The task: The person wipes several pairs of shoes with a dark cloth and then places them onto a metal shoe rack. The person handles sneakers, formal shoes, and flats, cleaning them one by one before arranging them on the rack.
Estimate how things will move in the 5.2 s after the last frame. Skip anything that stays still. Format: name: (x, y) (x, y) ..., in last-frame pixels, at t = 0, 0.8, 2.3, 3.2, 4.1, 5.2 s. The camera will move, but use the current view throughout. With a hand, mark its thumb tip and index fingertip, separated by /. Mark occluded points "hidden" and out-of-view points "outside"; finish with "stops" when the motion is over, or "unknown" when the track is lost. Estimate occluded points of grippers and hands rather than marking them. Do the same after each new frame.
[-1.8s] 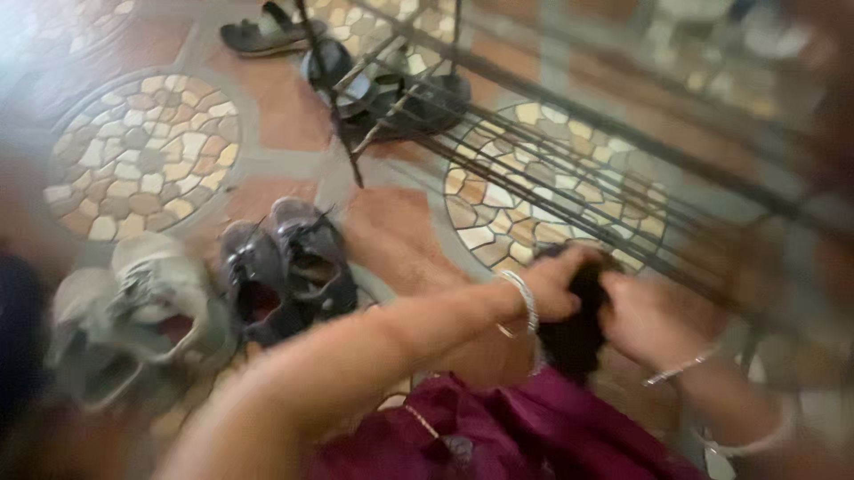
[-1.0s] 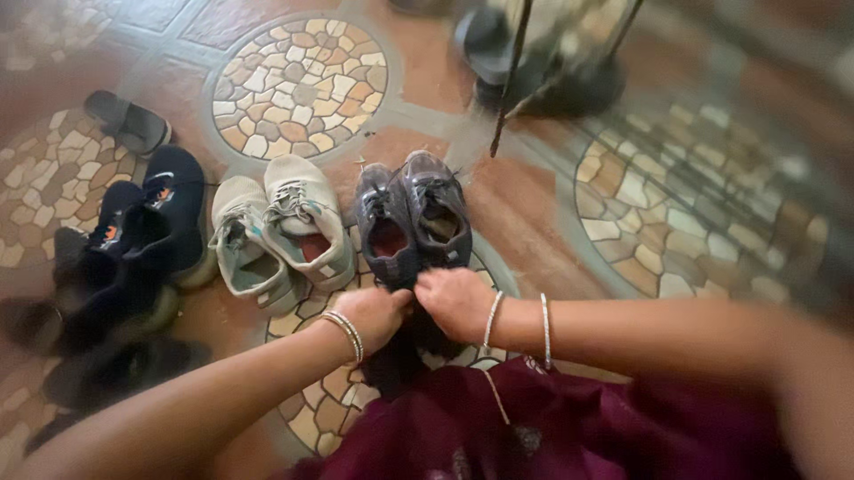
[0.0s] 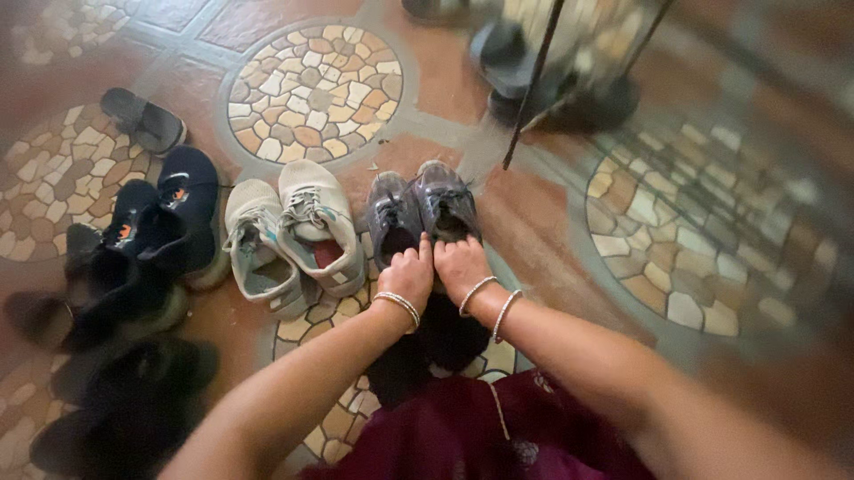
dark grey lace-up sneaker: (394, 220) (466, 231) outside outside outside hidden
dark grey lace-up sneaker: (447, 209) (540, 229) outside outside outside hidden
left hand: (420, 266)/(420, 234) (444, 307)/(469, 254) (803, 476)/outside outside outside (511, 270)/(525, 212)
right hand: (442, 258)/(444, 253) (496, 307)/(491, 292) outside outside outside (525, 288)/(541, 214)

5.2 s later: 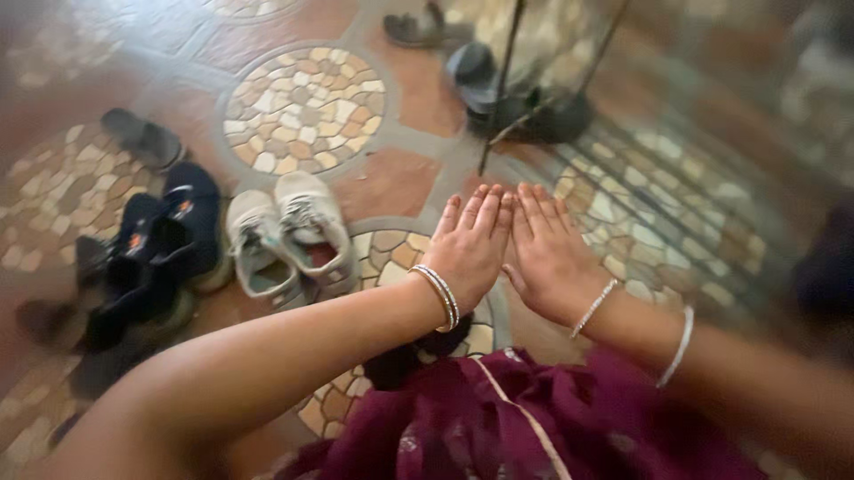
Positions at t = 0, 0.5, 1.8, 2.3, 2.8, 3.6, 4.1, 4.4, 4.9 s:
white sneaker: (263, 249) (263, 249) (235, 248) (237, 251) (237, 206) (571, 206) (682, 219) (729, 172) (744, 135)
white sneaker: (316, 233) (316, 233) (293, 223) (296, 225) (306, 180) (701, 237) (810, 269) (851, 224) (850, 186)
left hand: (494, 250)/(504, 197) (358, 267)/(346, 224) (271, 295)/(273, 295) (270, 299)/(275, 297) (283, 260)/(281, 267) (528, 321)/(550, 305) (629, 323)/(641, 314) (682, 257)/(680, 258) (718, 208)/(708, 205)
right hand: (508, 266)/(519, 198) (376, 266)/(360, 221) (305, 276)/(304, 275) (306, 278)/(310, 284) (315, 249)/(319, 252) (633, 343)/(629, 339) (714, 355)/(715, 343) (741, 300)/(753, 286) (747, 252)/(763, 236)

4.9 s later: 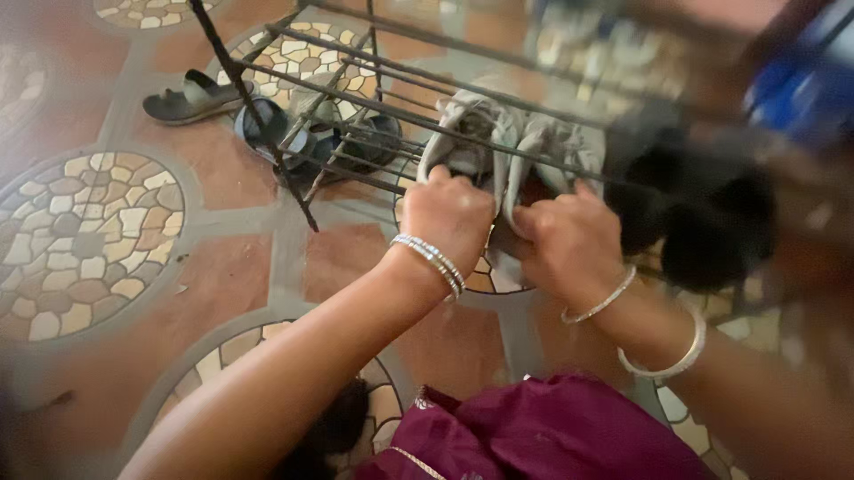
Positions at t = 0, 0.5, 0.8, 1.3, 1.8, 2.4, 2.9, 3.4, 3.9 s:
white sneaker: (463, 149) (465, 134) (470, 127) (433, 191) stops
white sneaker: (554, 167) (553, 152) (558, 150) (507, 228) stops
left hand: (475, 219)/(469, 217) (474, 199)/(491, 164) (475, 200)/(496, 160) (450, 249)/(453, 191) (359, 342)/(338, 271) (183, 433)/(138, 383) outside outside outside
right hand: (513, 250)/(518, 231) (520, 222)/(531, 201) (521, 211)/(535, 188) (468, 297)/(461, 218) (376, 362)/(348, 283) (203, 427)/(153, 384) outside outside outside

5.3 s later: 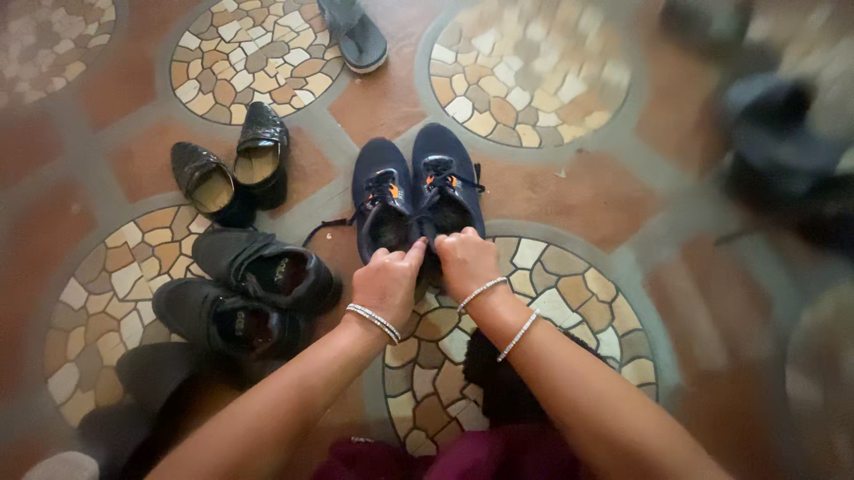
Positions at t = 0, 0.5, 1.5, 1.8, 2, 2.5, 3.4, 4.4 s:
navy sneaker with orange logo: (383, 203) (452, 243) outside outside outside outside outside outside
navy sneaker with orange logo: (446, 189) (533, 239) outside outside outside outside outside outside
left hand: (406, 270)/(421, 239) (481, 342)/(489, 305) outside outside outside outside outside outside
right hand: (447, 251)/(446, 253) (524, 324)/(532, 321) outside outside outside outside outside outside

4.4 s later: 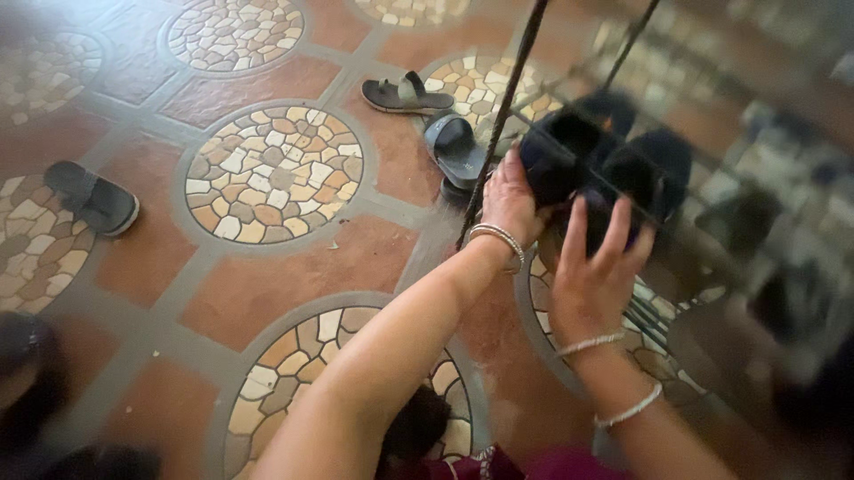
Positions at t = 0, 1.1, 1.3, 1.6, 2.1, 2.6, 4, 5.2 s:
navy sneaker with orange logo: (638, 187) (652, 222) stops
black velcro-strap shoe: outside outside outside outside outside outside outside (293, 375)
black velcro-strap shoe: outside outside outside outside outside outside outside (397, 332)
left hand: (551, 210)/(510, 141) (422, 292)/(405, 232) (338, 325)/(307, 269) (240, 376)/(196, 332) outside/(94, 474) outside outside (347, 430)/(360, 388)
right hand: (575, 242)/(580, 200) (420, 324)/(434, 248) (334, 364)/(322, 281) (252, 413)/(215, 345) outside/(108, 469) outside outside (433, 406)/(424, 395)

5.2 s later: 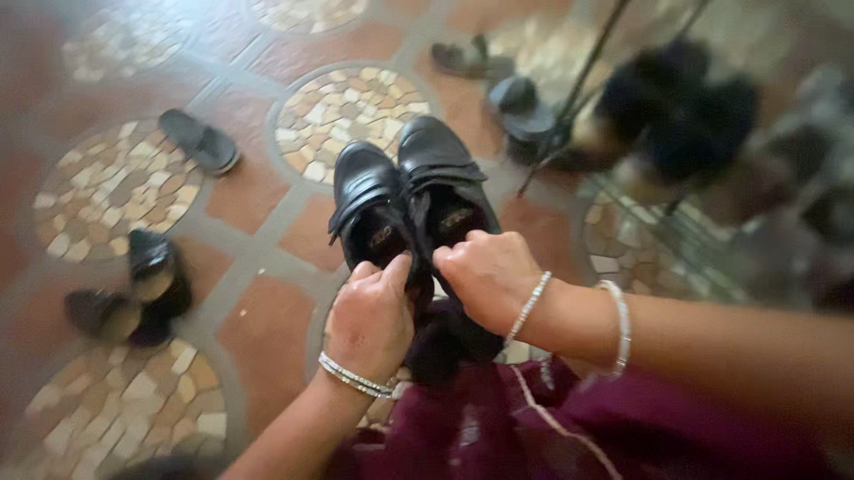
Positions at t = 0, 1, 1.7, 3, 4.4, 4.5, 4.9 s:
black velcro-strap shoe: (370, 213) (748, 124) (721, 58) (729, 31) hidden hidden hidden
black velcro-strap shoe: (444, 193) (833, 165) (792, 105) (807, 57) hidden hidden hidden
left hand: (398, 289)/(409, 258) (622, 234)/(671, 202) (649, 115)/(682, 101) (650, 106)/(664, 21) (269, 286)/(233, 246) (242, 323)/(209, 289) (211, 440)/(164, 423)
right hand: (465, 281)/(458, 273) (714, 260)/(710, 250) (691, 160)/(696, 155) (681, 125)/(766, 61) (296, 292)/(264, 251) (273, 327)/(233, 293) (228, 440)/(183, 428)

